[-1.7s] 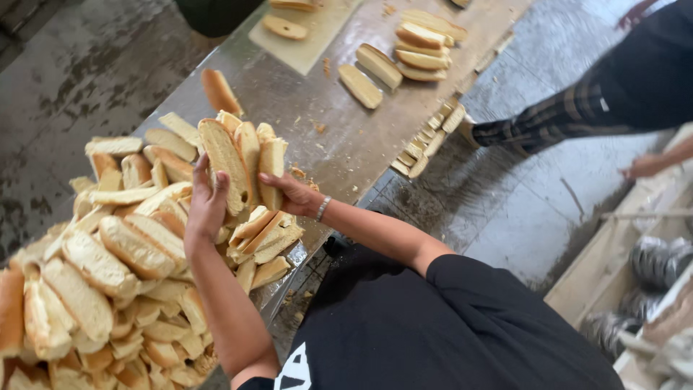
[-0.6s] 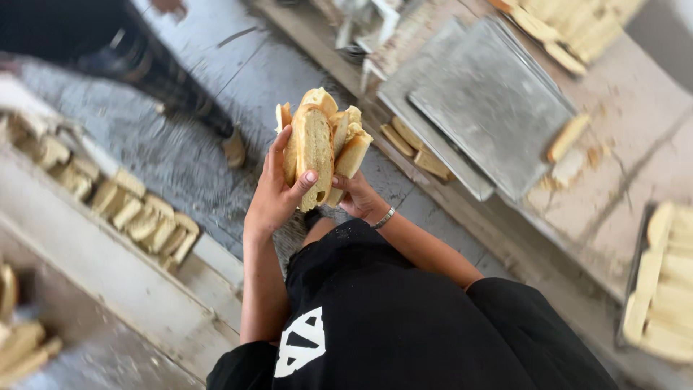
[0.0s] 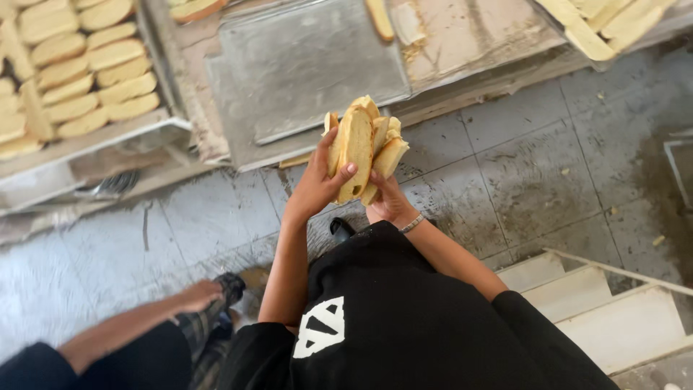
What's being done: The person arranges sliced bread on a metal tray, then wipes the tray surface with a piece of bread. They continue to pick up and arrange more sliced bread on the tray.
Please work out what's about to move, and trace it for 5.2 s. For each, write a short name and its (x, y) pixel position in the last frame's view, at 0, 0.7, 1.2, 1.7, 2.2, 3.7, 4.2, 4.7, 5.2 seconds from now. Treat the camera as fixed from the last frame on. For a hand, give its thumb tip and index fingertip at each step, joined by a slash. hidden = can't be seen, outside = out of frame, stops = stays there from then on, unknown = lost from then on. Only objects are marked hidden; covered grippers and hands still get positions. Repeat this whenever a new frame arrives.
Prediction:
bunch of sliced bread: (364, 149) (319, 36) (317, 22) (301, 14) stops
oval bread slice: hidden hidden (321, 45) outside outside (360, 4) stops
narrow bread slice: hidden hidden hidden hidden outside (344, 8) stops
long pale bread slice: hidden hidden hidden hidden hidden hidden (289, 21) (326, 7) (327, 5)
brown-crusted bread slice: hidden hidden (350, 55) (374, 37) (374, 37) (374, 37) (374, 37) (374, 37) (377, 50)
left hand: (355, 164)/(332, 129) (328, 57)/(300, 53) (336, 46)/(309, 40) outside outside (326, 4)/(317, 0) (285, 7)/(287, 13) (327, 3)/(315, 1) (371, 49)/(361, 48)
right hand: (373, 172)/(362, 152) (344, 74)/(359, 58) (348, 65)/(360, 58) (370, 3)/(365, 8) outside (366, 13)/outside (326, 77)/(321, 51) (343, 82)/(333, 59) (376, 63)/(387, 49)

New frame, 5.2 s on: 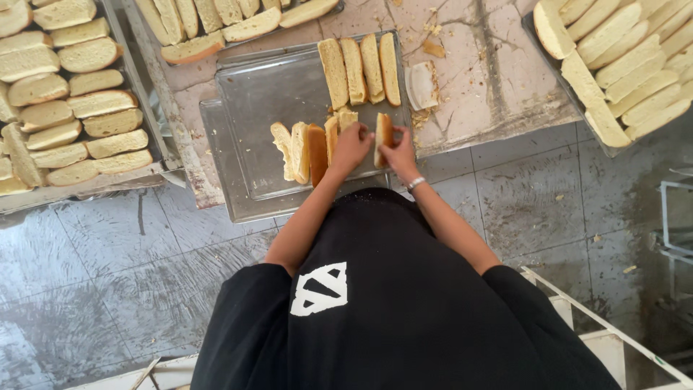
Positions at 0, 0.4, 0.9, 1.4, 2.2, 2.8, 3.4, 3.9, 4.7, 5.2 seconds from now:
brown-crusted bread slice: (382, 139) (321, 87) (316, 74) stops
rounded bread slice: (331, 139) (331, 139) (332, 146) (305, 103) (296, 80) stops
thin bread slice: hidden hidden (354, 141) (384, 148) (395, 147) (416, 148) (450, 150) (378, 113) (270, 89) (264, 84)
flat rectangular bread slice: (348, 119) (348, 119) (352, 150) (383, 149) (401, 156) (426, 158) (454, 157) (386, 129) (300, 121) (242, 87)
left hand: (376, 135)/(366, 127) (324, 93)/(310, 88) (336, 122)/(316, 113) (300, 91)/(291, 82) (337, 123)/(338, 116) (351, 143)/(354, 143) (300, 76)/(287, 69) (346, 100)/(341, 85) (277, 97)/(268, 90) (251, 93)/(241, 87)
right hand: (380, 146)/(394, 127) (359, 128)/(368, 117) (350, 145)/(355, 132) (393, 150)/(382, 134) (403, 154)/(393, 139) (424, 156)/(415, 139) (451, 154)/(450, 135) (389, 125)/(385, 108) (315, 118)/(320, 111) (283, 144)/(295, 117)

